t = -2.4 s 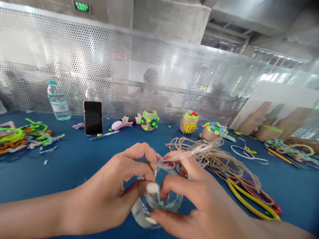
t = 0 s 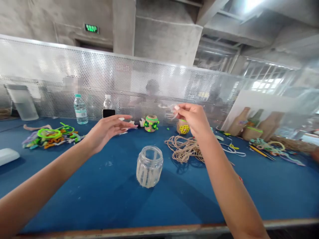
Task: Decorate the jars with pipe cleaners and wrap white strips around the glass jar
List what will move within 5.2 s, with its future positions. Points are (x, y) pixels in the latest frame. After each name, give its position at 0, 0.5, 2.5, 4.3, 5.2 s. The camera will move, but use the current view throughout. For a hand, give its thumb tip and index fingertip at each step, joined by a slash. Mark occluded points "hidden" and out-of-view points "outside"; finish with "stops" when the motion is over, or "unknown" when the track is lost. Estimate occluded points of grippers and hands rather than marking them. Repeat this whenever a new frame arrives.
left hand: (127, 118)/(133, 117) (158, 114)/(162, 101) (150, 88)/(153, 68) unknown
right hand: (172, 108)/(171, 109) (165, 93)/(151, 109) (154, 98)/(140, 90) outside (157, 145)/(149, 137)

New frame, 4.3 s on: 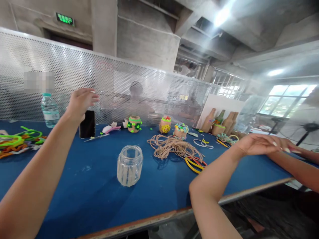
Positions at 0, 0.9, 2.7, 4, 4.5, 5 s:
clear glass jar with white strips: (130, 166) (131, 159) (132, 161) stops
right hand: (279, 148)/(278, 122) (136, 143)/(129, 137) (131, 169)/(129, 137) (128, 168)/(129, 138) stops

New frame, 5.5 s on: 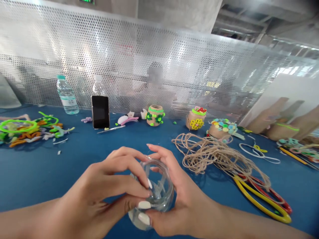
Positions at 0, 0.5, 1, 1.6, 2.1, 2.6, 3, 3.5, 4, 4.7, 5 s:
clear glass jar with white strips: (153, 195) (150, 194) (148, 197) (148, 195) (147, 196) (147, 199) stops
left hand: (141, 192)/(148, 203) (134, 172)/(137, 181) (128, 195)/(144, 198) (141, 180)/(137, 194) (124, 164)/(130, 172) unknown
right hand: (143, 231)/(148, 149) (148, 227)/(148, 152) (146, 229)/(148, 153) (142, 226)/(142, 152) (145, 232)/(146, 154) (142, 233)/(143, 156) (146, 230)/(145, 156) (145, 229)/(146, 157) (144, 235)/(146, 159) (143, 234)/(144, 160) (143, 236)/(143, 160)

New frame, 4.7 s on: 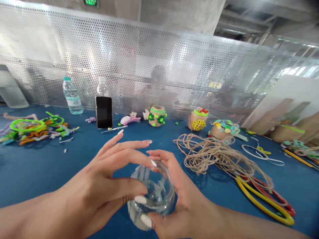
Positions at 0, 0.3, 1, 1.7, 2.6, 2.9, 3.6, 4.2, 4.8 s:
clear glass jar with white strips: (152, 196) (151, 195) (153, 194) (151, 199) (152, 198) (153, 199) (153, 199) (152, 199) (152, 205)
left hand: (128, 182)/(145, 198) (132, 182)/(147, 193) (123, 153)/(139, 163) (135, 155)/(145, 143) (145, 194)/(152, 158) (147, 186)/(151, 156) (143, 182)/(150, 158) (142, 189)/(148, 158) (135, 178)/(148, 171)
right hand: (146, 226)/(148, 158) (146, 228)/(146, 158) (147, 229)/(148, 159) (146, 231)/(148, 159) (146, 229)/(146, 162) (149, 228)/(147, 163) (147, 228)/(146, 164) (146, 232)/(145, 163) (148, 235)/(146, 163)

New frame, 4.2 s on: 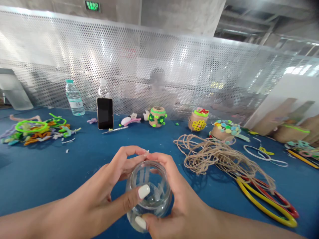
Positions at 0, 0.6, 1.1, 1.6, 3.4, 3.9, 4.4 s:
clear glass jar with white strips: (149, 195) (147, 198) (148, 197) (148, 198) (148, 203) (147, 204) (143, 207)
left hand: (140, 186)/(146, 156) (133, 176)/(145, 169) (128, 179)/(138, 188) (130, 175)/(146, 184) unknown
right hand: (143, 228)/(143, 162) (144, 230)/(144, 162) (142, 234)/(145, 162) (145, 236)/(146, 162) outside/(145, 164) outside/(141, 163) (148, 170)/(144, 143)

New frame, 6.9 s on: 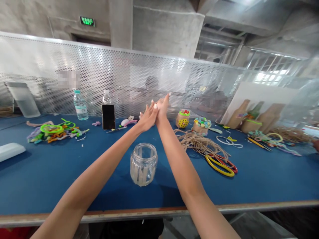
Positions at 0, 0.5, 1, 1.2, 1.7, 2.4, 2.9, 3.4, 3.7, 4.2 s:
left hand: (157, 105)/(158, 101) (128, 101)/(152, 102) (145, 102)/(161, 104) (143, 101)/(156, 102) (137, 99)/(152, 103) (134, 94)/(155, 106) (136, 97)/(155, 108) (131, 91)/(152, 100) (141, 96)/(145, 91) (148, 103)/(149, 93)

